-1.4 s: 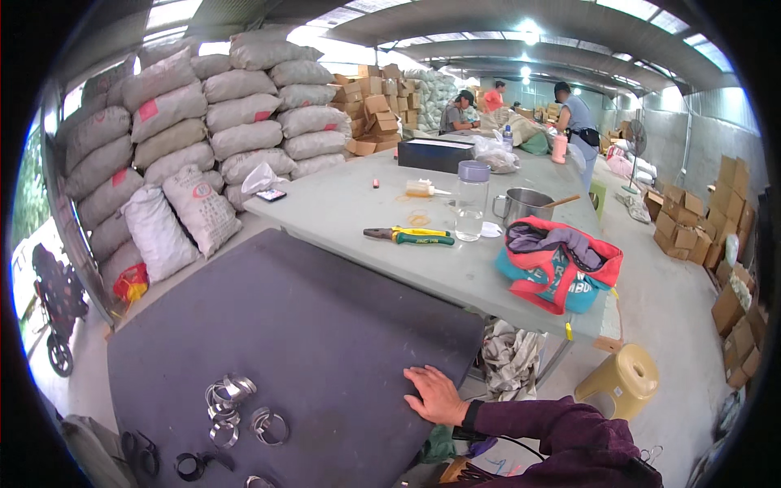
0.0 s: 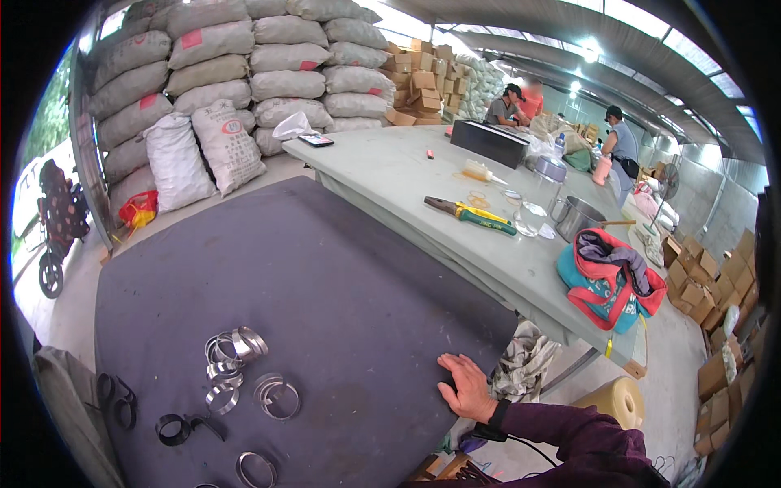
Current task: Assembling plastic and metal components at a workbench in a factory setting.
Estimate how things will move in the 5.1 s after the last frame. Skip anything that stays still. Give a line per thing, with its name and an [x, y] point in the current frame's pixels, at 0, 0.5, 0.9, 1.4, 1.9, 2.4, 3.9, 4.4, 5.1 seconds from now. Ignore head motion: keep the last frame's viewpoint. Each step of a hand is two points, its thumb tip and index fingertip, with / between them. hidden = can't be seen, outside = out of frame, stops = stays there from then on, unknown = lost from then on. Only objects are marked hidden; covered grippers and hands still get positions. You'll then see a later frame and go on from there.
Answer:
black ring bracket with metal band: [207, 486] [207, 486] [207, 486] [207, 486] [207, 486] [207, 486] [207, 486] [207, 486] outside

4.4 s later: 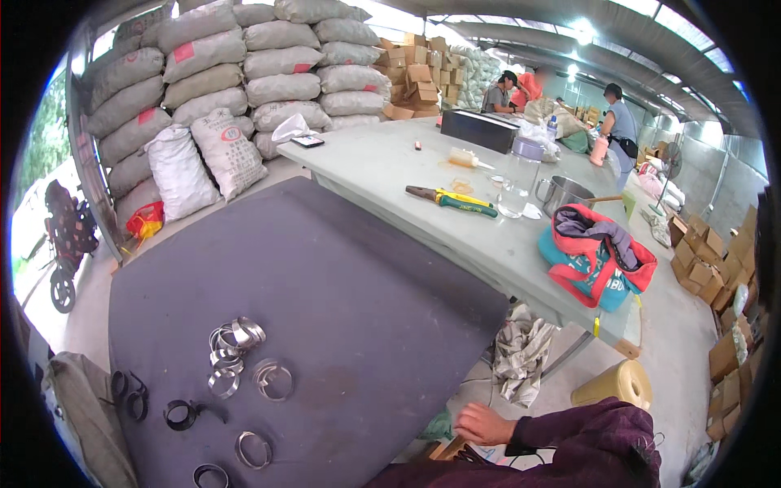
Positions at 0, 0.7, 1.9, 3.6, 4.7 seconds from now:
black ring bracket with metal band: [211, 477] [213, 478] [209, 478] outside [214, 484]
left hand: outside outside outside outside [198, 408]/[171, 393]
right hand: [457, 433]/[458, 427] [456, 441]/[454, 449] [401, 479]/[408, 479] [401, 479]/[400, 475] [269, 450]/[251, 429]

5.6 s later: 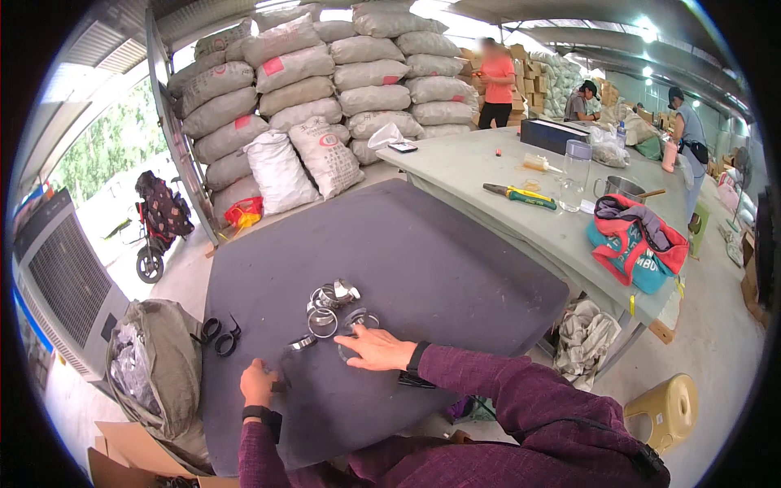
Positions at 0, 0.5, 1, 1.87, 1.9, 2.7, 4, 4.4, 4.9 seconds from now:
black plastic ring bracket: [276, 386] [274, 392] [253, 398] [253, 398] [253, 398] [253, 398] [273, 418] [261, 432] [257, 433]
black ring bracket with metal band: [322, 322] [322, 322] [307, 351] [332, 365] stops
shiny metal ring: [349, 351] [361, 353] [372, 355] [372, 354] [371, 354] [344, 375] [355, 396] [357, 395] [352, 399]
shiny metal ring: [349, 351] [361, 353] [372, 355] [372, 354] [372, 353] [346, 370] [376, 350] stops
left hand: [275, 374]/[261, 365] [268, 374]/[260, 368] [302, 385]/[291, 380] [295, 377]/[278, 361] [293, 381]/[276, 363] [343, 380]/[351, 381] [268, 438]/[274, 440] [250, 467]/[266, 476] [263, 463]/[251, 464]
right hand: [352, 363]/[340, 338] [366, 365]/[349, 345] [379, 319]/[380, 291] [383, 355]/[373, 337] [380, 359]/[370, 339] [361, 381]/[364, 380] [364, 411]/[349, 382] [367, 414]/[352, 378] [375, 405]/[336, 392]

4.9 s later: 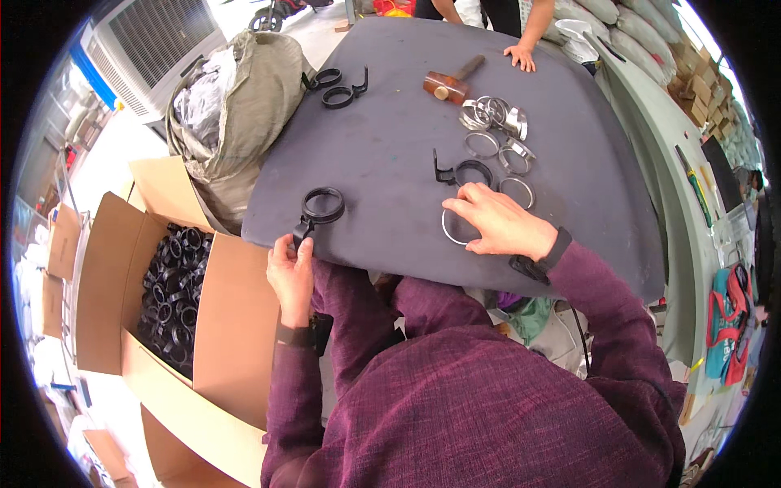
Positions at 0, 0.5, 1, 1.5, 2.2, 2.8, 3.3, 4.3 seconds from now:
black plastic ring bracket: [323, 205] [319, 217] [379, 245] stops
shiny metal ring: [461, 223] [462, 220] [467, 232] [441, 231] [464, 229] [462, 227] [458, 223] [451, 253]
left hand: [307, 242]/[291, 238] [318, 256]/[318, 262] [364, 275]/[368, 292] [359, 275]/[366, 286] stops
right hand: [477, 245]/[450, 206] [476, 239]/[452, 200] [468, 272]/[466, 189] [456, 243]/[437, 197] [474, 247]/[464, 197] [468, 225]/[442, 193] [474, 223]/[442, 171] [466, 288]/[445, 179]

